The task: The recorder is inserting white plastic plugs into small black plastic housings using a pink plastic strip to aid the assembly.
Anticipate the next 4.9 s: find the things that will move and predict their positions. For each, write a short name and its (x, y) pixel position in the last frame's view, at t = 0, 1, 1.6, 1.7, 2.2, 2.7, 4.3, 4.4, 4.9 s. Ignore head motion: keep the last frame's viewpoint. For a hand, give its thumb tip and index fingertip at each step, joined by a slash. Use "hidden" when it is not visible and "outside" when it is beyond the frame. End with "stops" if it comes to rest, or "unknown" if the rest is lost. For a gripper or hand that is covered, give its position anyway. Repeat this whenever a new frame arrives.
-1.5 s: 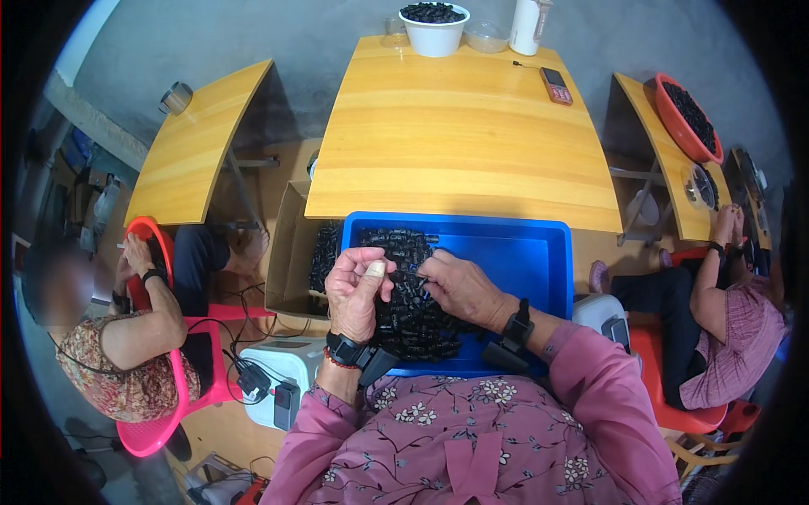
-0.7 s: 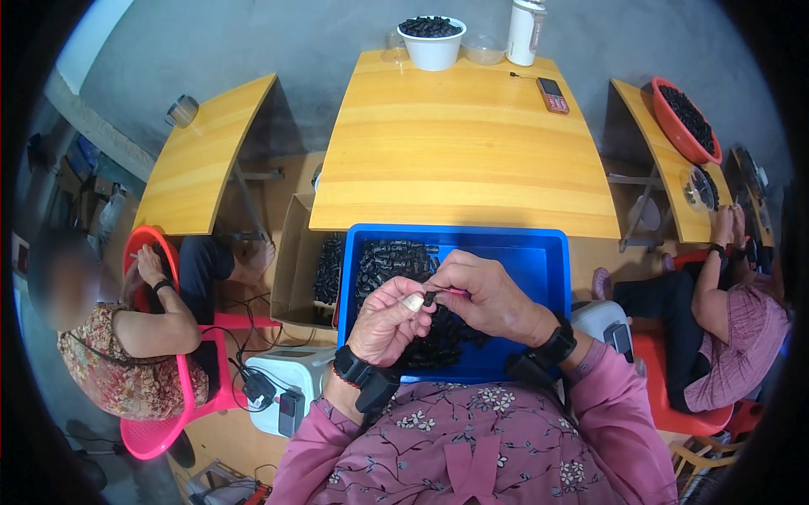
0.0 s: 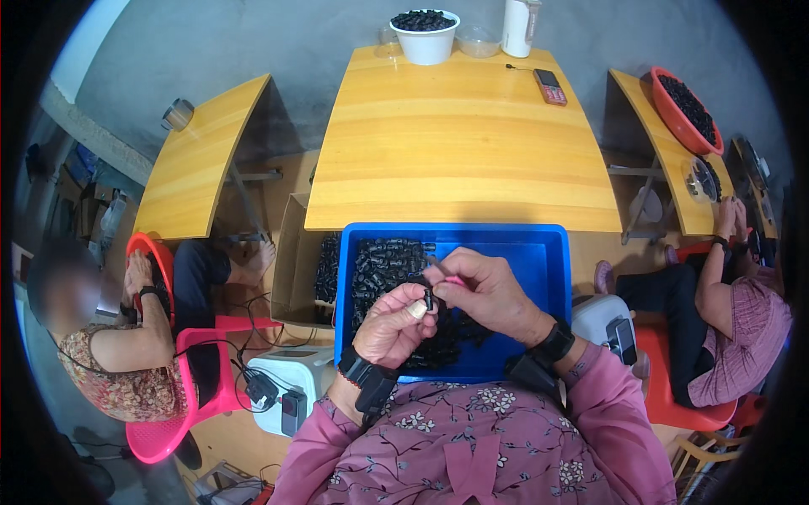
small pink-handled blade: (445, 278) (425, 297) (423, 298) (422, 293) (421, 299) (425, 287) (453, 251) (452, 262) (434, 275)
small black plastic housing: (429, 299) (414, 291) (410, 292) (410, 295) (410, 289) (407, 295) (341, 268) (294, 260) hidden
left hand: (418, 304)/(422, 292) (403, 304)/(408, 285) (400, 301)/(405, 286) (400, 302)/(405, 287) (398, 302)/(404, 283) (397, 300)/(404, 284) (341, 279)/(344, 265) (290, 271)/(292, 255) (286, 269)/(284, 258)
right hand: (440, 286)/(434, 276) (433, 303)/(421, 284) (431, 303)/(420, 286) (433, 299)/(422, 281) (431, 305)/(419, 286) (437, 295)/(427, 276) (440, 269)/(438, 258) (445, 271)/(443, 261) (439, 284)/(439, 278)

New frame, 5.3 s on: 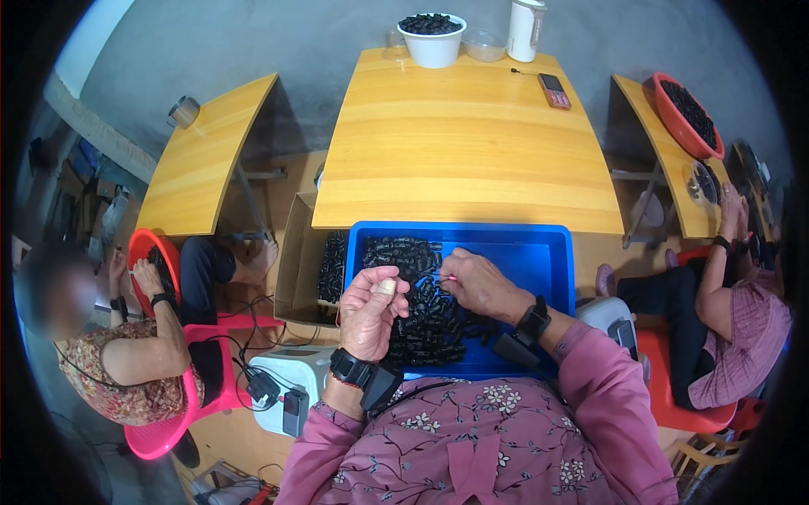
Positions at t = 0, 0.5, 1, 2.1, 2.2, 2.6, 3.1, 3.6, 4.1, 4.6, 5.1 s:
small pink-handled blade: (442, 278) (436, 279) (444, 270) (435, 272) (439, 272) (437, 281) (446, 269) (444, 268) (461, 248) (440, 253) (442, 260)
small black plastic housing: hidden (422, 292) (425, 292) (421, 300) (421, 297) (420, 300) (425, 292) (423, 291) (306, 267) hidden hidden
left hand: (388, 280)/(392, 270) (410, 292)/(415, 287) (408, 294)/(414, 287) (411, 297)/(423, 289) (410, 297)/(421, 289) (410, 298)/(419, 293) (410, 298)/(414, 290) (411, 294)/(411, 286) (302, 273)/(302, 270) (289, 269)/(277, 267) (370, 278)/(368, 261)
right hand: (447, 283)/(449, 279) (431, 288)/(433, 285) (434, 283)/(429, 279) (427, 288)/(424, 288) (427, 290)/(423, 288) (426, 295)/(425, 292) (434, 287)/(429, 281) (431, 285)/(428, 283) (454, 255)/(451, 246) (443, 262)/(445, 254) (454, 280)/(454, 267)

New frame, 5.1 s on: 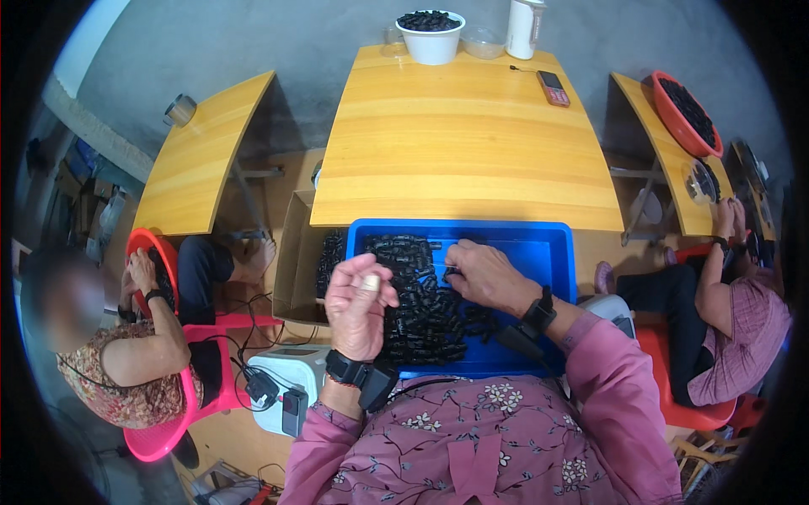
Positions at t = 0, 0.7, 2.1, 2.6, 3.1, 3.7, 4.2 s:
small pink-handled blade: (442, 257) (446, 270) (438, 276) (437, 275) (436, 272) (438, 278) (487, 289)
small black plastic housing: (450, 273) (424, 277) (416, 286) (414, 287) (418, 288) (409, 289) (278, 269)
left hand: (369, 276)/(367, 259) (411, 287)/(413, 270) (404, 286)/(413, 276) (406, 289)/(412, 284) (410, 293)/(412, 283) (400, 292)/(406, 282) (273, 271)/(272, 266)
right hand: (454, 277)/(454, 264) (436, 282)/(440, 279) (427, 290)/(427, 295) (428, 289)/(432, 300) (424, 283)/(428, 299) (426, 297)/(425, 297) (487, 295)/(485, 290)

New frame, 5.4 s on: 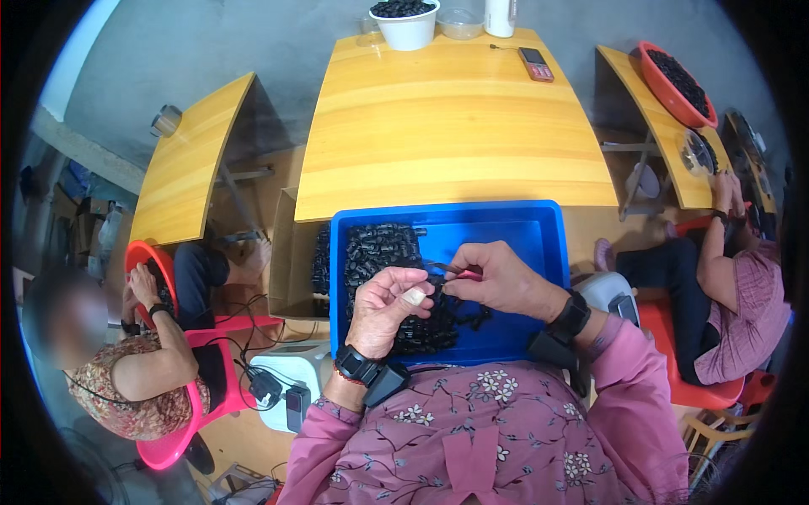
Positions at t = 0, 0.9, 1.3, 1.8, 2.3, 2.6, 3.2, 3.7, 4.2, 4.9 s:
small pink-handled blade: (460, 273) (436, 265) (437, 273) (431, 280) (430, 276) (431, 277) (427, 276) (428, 268) (426, 272) (403, 286)
small black plastic housing: (436, 283) (417, 284) (416, 287) (412, 287) (409, 287) (412, 287) (415, 287) (412, 282) (398, 277) (393, 273)
left hand: (415, 287)/(417, 275) (405, 283)/(411, 274) (401, 281)/(405, 276) (398, 280)/(401, 282) (393, 277)/(401, 280) (395, 279)/(401, 282) (403, 281)/(405, 283) (403, 281)/(406, 275) (390, 277)/(395, 270) (383, 280)/(386, 265)
right hand: (451, 292)/(457, 284) (426, 278)/(431, 285) (428, 290)/(432, 290) (421, 292)/(425, 290) (417, 288)/(425, 293) (417, 291)/(425, 292) (423, 286)/(427, 292) (424, 277)/(430, 290) (421, 284)/(427, 294) (414, 291)/(404, 279)

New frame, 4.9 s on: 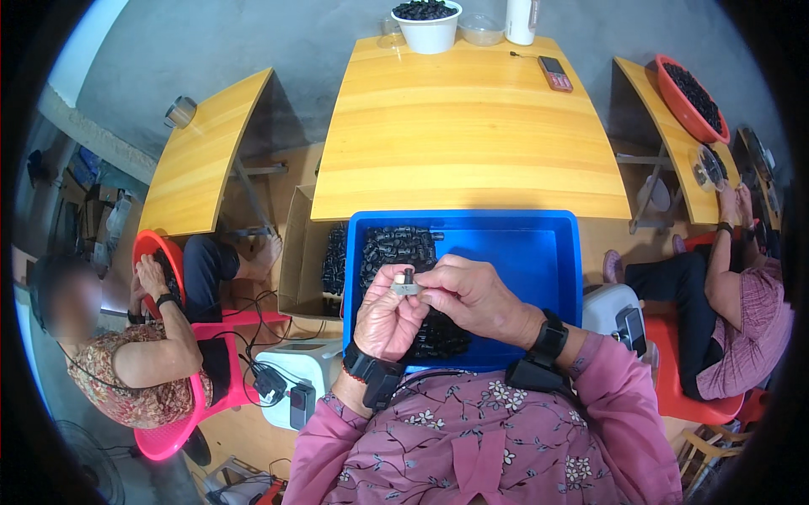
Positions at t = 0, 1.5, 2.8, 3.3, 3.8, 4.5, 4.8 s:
small pink-handled blade: (418, 289) (412, 289) (426, 278) (444, 253) (448, 264) (453, 281) (457, 270)
small black plastic housing: (408, 276) (406, 277) (406, 280) (379, 276) hidden hidden hidden
left hand: (398, 282)/(401, 268) (397, 285)/(393, 274) (396, 276)/(401, 272) (367, 273)/(368, 264) (278, 266)/(271, 263) (420, 284)/(428, 280) (421, 287)/(425, 282)
right hand: (429, 295)/(420, 283) (427, 296)/(414, 279) (414, 287)/(414, 275) (437, 268)/(437, 268) (477, 309)/(473, 302) (447, 293)/(453, 283) (443, 285)/(442, 284)

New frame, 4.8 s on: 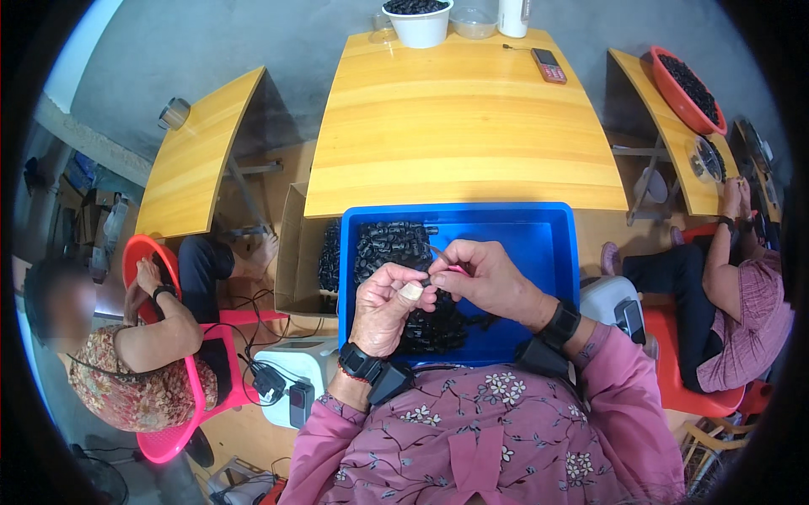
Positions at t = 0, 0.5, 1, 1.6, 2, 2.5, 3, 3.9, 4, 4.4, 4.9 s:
small pink-handled blade: (451, 265) (446, 267) (445, 266) (436, 273) (438, 269) (417, 271) (412, 280) (413, 273) (415, 278) (430, 266) (431, 262)
small black plastic housing: (426, 282) (426, 283) (422, 281) (417, 286) (415, 277) (404, 273) (403, 269) (405, 280) (406, 272) (402, 275) (402, 281)
left hand: (415, 283)/(419, 277) (412, 280)/(417, 278) (407, 278)/(416, 270) (404, 276)/(414, 273) (406, 278)/(414, 268) (392, 272)/(399, 262) (395, 279)/(395, 264) (394, 281)/(398, 268) (396, 280)/(399, 267) (390, 277)/(397, 267) (387, 278)/(390, 267)
right hand: (437, 280)/(437, 279) (437, 280)/(434, 283) (437, 279)/(433, 285) (429, 285)/(433, 295) (426, 281)/(427, 291) (428, 278)/(419, 270) (422, 288)/(417, 279) (425, 282)/(416, 271) (426, 284)/(416, 272) (422, 275)/(420, 265) (418, 271)/(421, 272)

